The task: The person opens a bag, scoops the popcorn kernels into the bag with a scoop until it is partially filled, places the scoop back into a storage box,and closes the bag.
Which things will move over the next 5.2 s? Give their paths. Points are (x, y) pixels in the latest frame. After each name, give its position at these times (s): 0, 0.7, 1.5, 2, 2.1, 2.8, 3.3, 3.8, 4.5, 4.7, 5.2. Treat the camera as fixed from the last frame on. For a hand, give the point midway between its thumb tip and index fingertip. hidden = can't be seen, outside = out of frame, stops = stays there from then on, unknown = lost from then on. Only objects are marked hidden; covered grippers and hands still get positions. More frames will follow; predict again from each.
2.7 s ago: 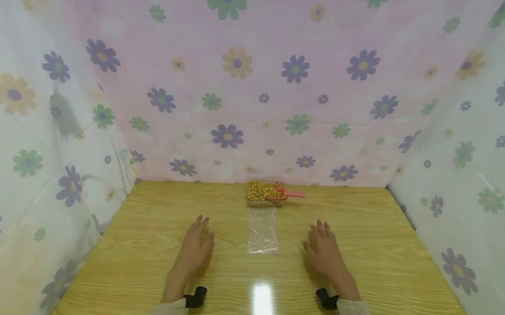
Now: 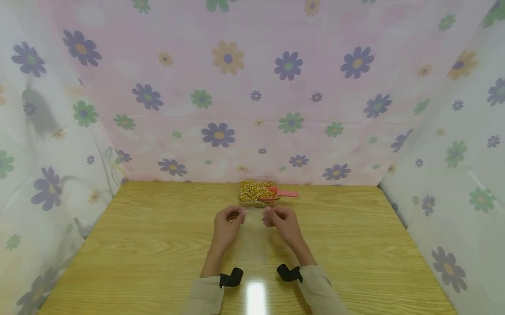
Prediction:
clear plastic zip bag: (254, 230) (250, 232) (246, 225) (239, 210) (238, 207) (233, 201) (245, 199) (242, 206) (247, 205) (249, 205) (251, 212)
left hand: (242, 211) (236, 217) (235, 212) (226, 208) (229, 210) (237, 212) (245, 214) (241, 212) (231, 211) (234, 212) (243, 211)
right hand: (260, 211) (248, 219) (242, 224) (244, 212) (243, 211) (239, 218) (242, 220) (250, 218) (259, 215) (259, 214) (252, 217)

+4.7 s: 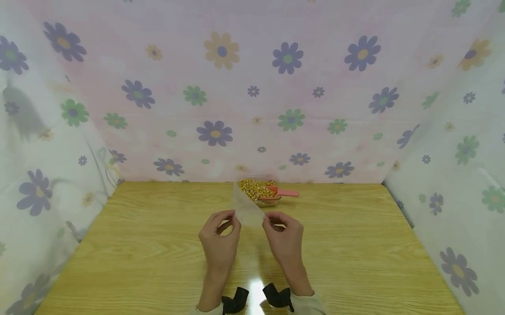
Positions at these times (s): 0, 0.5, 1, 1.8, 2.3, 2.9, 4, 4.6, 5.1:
clear plastic zip bag: (247, 207) (250, 215) (249, 220) (254, 223) (254, 227) (249, 228) stops
left hand: (232, 215) (241, 215) (238, 223) (241, 220) (239, 219) (230, 217) stops
right hand: (258, 217) (251, 220) (254, 219) (257, 222) (256, 221) (274, 210) (280, 177) (287, 186) (289, 189)

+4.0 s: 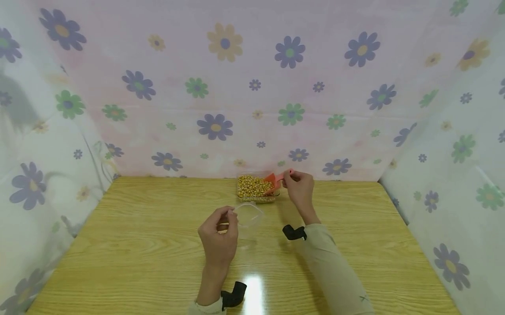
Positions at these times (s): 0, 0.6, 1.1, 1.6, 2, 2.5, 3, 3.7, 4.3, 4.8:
pink plastic scoop: (275, 181) (276, 186) (277, 186) (273, 184) (272, 188) (270, 194) (273, 199) (268, 209) stops
right hand: (279, 173) (286, 183) (288, 185) (288, 185) (287, 188) (287, 195) (291, 200) (289, 207) stops

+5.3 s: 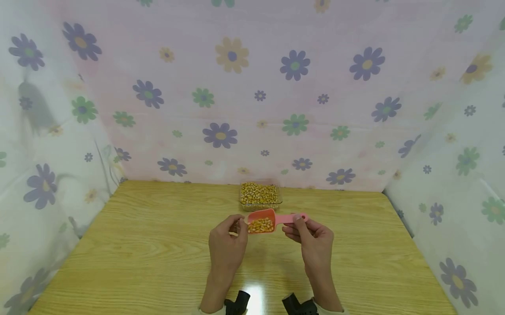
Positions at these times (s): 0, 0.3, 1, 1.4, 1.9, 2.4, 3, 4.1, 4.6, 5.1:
clear plastic zip bag: (253, 238) (253, 238) (253, 238) (253, 238) (252, 239) (253, 238) (252, 235) (243, 226) stops
pink plastic scoop: (270, 220) (270, 220) (270, 220) (270, 220) (269, 220) (269, 222) (275, 219) (284, 195) (277, 188) (277, 193)
left hand: (240, 220) (239, 220) (239, 219) (239, 219) (239, 218) (239, 218) (237, 217) (226, 212) stops
right hand: (288, 215) (286, 215) (285, 215) (283, 215) (281, 216) (275, 221) (284, 219) (290, 195) (280, 184) (286, 191)

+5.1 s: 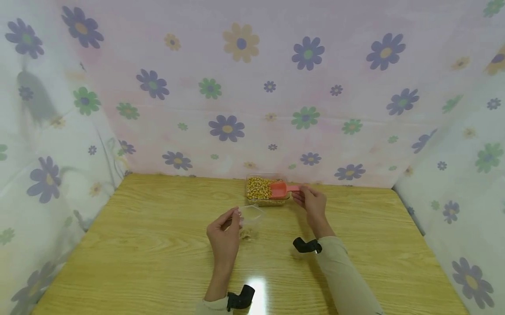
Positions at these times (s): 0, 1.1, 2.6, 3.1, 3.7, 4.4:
clear plastic zip bag: (250, 222) (251, 224) (254, 228) (252, 230) stops
pink plastic scoop: (284, 189) (283, 188) (278, 212) (275, 217) stops
right hand: (294, 186) (298, 192) (298, 215) (295, 216) stops

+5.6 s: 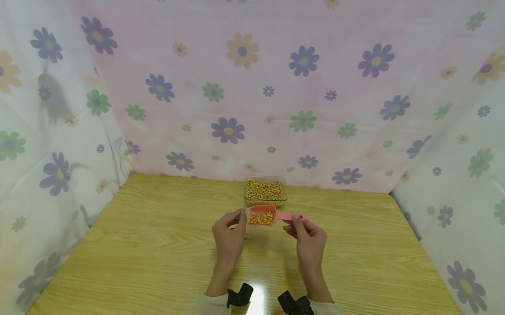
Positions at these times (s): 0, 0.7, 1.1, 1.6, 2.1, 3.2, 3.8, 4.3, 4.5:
pink plastic scoop: (271, 215) (270, 215) (271, 215) (273, 214) (272, 214) (292, 186) (282, 189) stops
right hand: (287, 215) (285, 213) (284, 213) (281, 214) (280, 214) (299, 186) (290, 186) stops

